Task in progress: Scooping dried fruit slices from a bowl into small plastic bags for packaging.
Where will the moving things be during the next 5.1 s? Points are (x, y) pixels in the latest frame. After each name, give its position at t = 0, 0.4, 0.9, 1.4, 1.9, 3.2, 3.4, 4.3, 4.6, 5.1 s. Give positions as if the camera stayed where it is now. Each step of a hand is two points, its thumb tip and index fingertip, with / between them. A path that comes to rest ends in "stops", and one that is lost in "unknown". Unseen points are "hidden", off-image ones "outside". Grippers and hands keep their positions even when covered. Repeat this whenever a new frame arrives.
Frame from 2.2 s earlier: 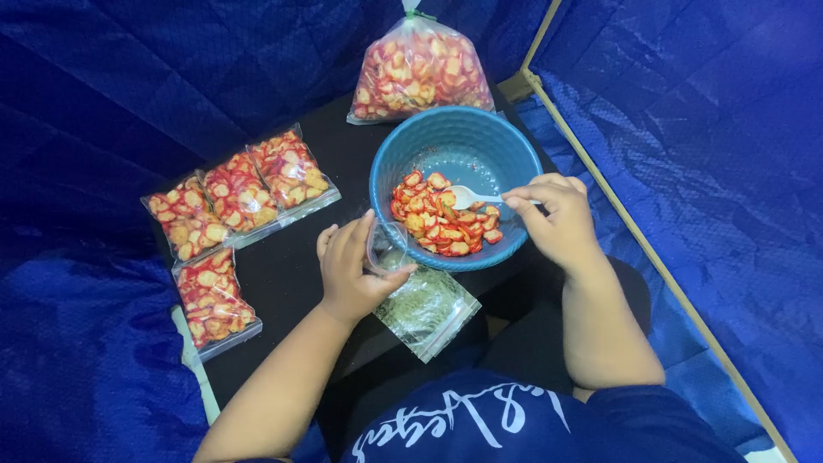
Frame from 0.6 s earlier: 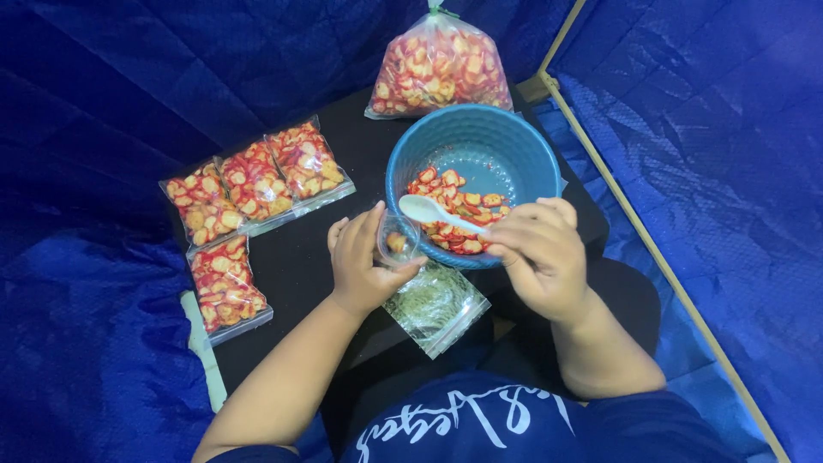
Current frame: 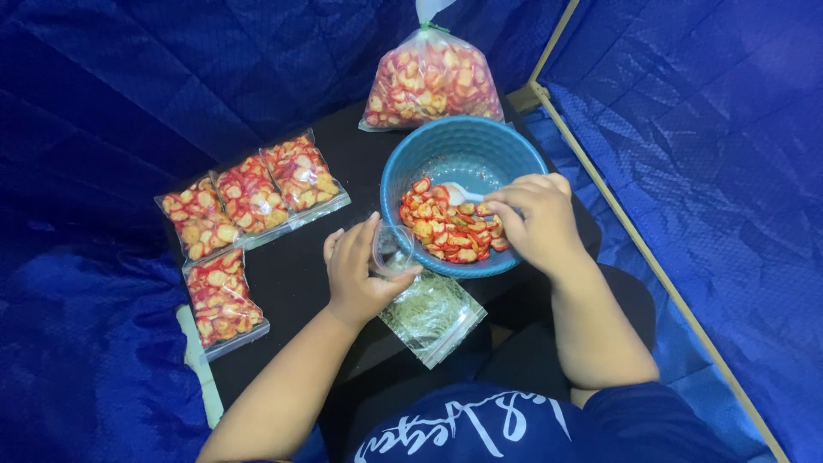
white plastic spoon: (471, 197) (480, 177) (449, 196) (486, 171) (482, 207) (501, 192) (489, 173) (477, 186) (470, 187) (461, 196)
right hand: (488, 204)/(490, 202) (498, 188)/(500, 187) (476, 205)/(473, 204) (516, 180)/(500, 175) (540, 212)/(508, 205) (543, 202)/(529, 198) (529, 187)/(512, 180) (529, 191)/(510, 184) (507, 187)/(496, 182) (497, 195)/(486, 192)

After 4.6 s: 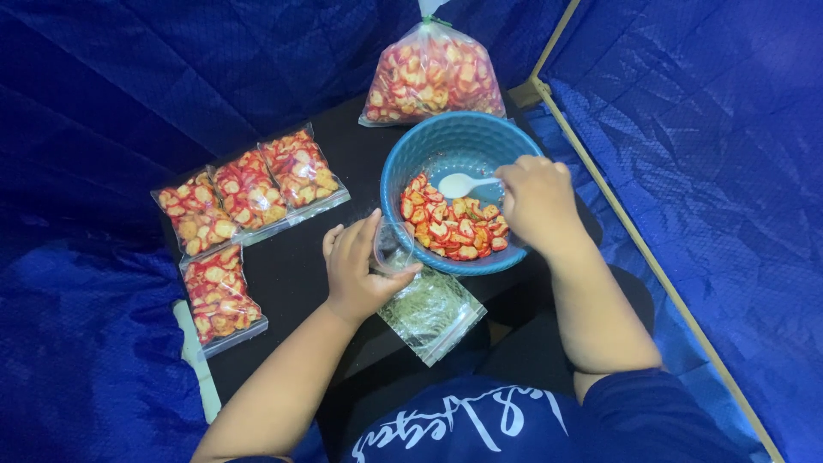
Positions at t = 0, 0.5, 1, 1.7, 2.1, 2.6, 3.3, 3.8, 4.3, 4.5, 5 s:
white plastic spoon: (472, 183) (462, 192) (471, 189) (457, 198) (461, 181) (455, 186) (445, 200) (469, 174) (462, 181) (461, 178) (440, 221)
right hand: (508, 184)/(497, 179) (498, 191)/(488, 188) (515, 188)/(506, 182) (508, 201)/(496, 191) (508, 187)/(497, 178) (495, 190)/(480, 184) (500, 207)/(481, 195) (516, 186)/(500, 176) (505, 194)/(488, 183) (508, 197)/(493, 180) (481, 237)/(467, 224)

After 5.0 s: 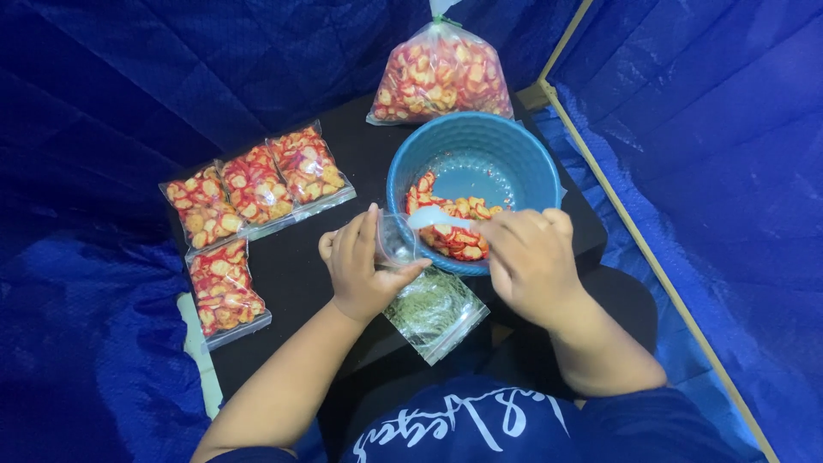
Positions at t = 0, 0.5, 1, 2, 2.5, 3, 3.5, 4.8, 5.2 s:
white plastic spoon: (446, 220) (454, 206) (475, 161) (467, 184) (439, 219) (475, 180) (455, 189) (466, 191) (471, 191)
left hand: (432, 261)/(372, 201) (437, 263)/(377, 203) (427, 262)/(374, 200) (426, 264)/(373, 200) (426, 268)/(371, 202) (428, 273)/(381, 207) (431, 278)/(381, 204) (427, 262)/(377, 201) (427, 261)/(378, 201)
right hand: (487, 237)/(474, 224) (500, 221)/(485, 206) (508, 171)/(494, 162) (515, 189)/(501, 183) (485, 227)/(481, 220) (519, 191)/(507, 182) (497, 198)/(479, 190) (502, 194)/(494, 190) (516, 196)/(504, 193)

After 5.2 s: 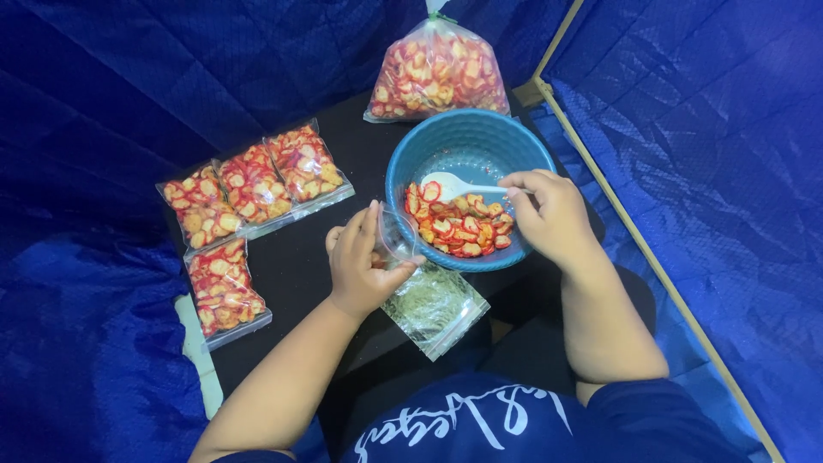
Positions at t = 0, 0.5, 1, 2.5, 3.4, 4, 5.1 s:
white plastic spoon: (468, 188) (432, 211) (428, 217) (466, 187) (433, 209) (431, 219) (466, 173)
right hand: (513, 193)/(502, 190) (485, 230)/(471, 219) (485, 232)/(471, 222) (522, 197)/(501, 190) (504, 220)/(476, 204) (502, 228)/(475, 219) (508, 192)/(489, 176)

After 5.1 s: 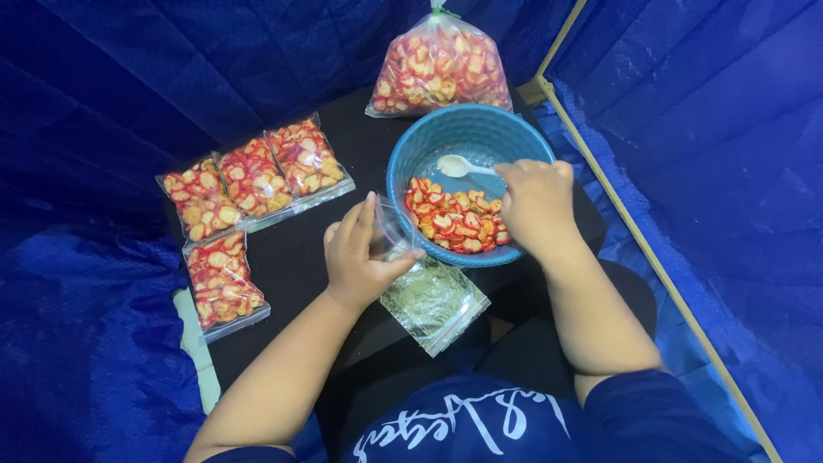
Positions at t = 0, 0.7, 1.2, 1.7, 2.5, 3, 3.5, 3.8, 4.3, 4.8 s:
white plastic spoon: (471, 168) (466, 184) (437, 205) (470, 161) (490, 200) (498, 187) (498, 190) (489, 193) (500, 186) (439, 210)
right hand: (512, 188)/(493, 172) (524, 197)/(502, 189) (497, 219)/(476, 207) (512, 180)/(495, 168) (518, 205)/(517, 198) (530, 186)/(518, 190) (543, 182)/(530, 188) (530, 186)/(520, 194) (564, 179)/(548, 180) (491, 241)/(479, 234)

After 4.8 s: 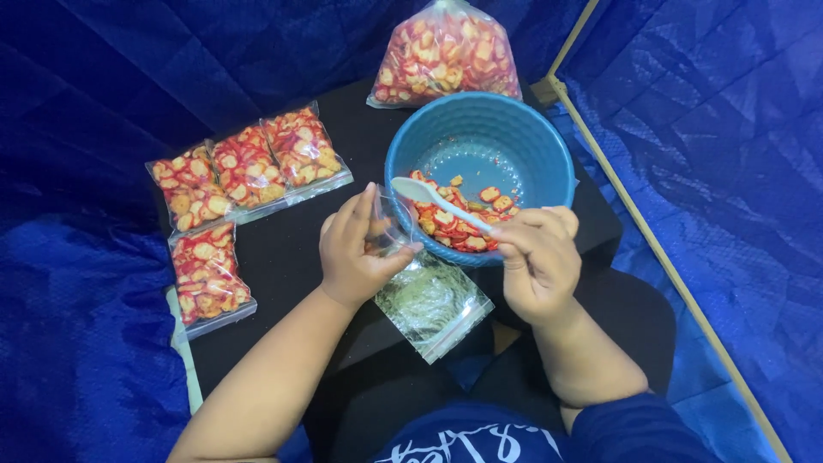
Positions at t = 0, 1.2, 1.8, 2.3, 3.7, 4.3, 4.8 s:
white plastic spoon: (444, 203) (515, 170) (515, 184) (531, 173) (482, 185) (479, 187) (468, 195)
right hand: (500, 238)/(486, 231) (572, 174)/(556, 175) (572, 177)/(555, 181) (601, 167)/(580, 170) (530, 186)/(518, 187) (531, 190)/(519, 192) (519, 192)/(509, 200)

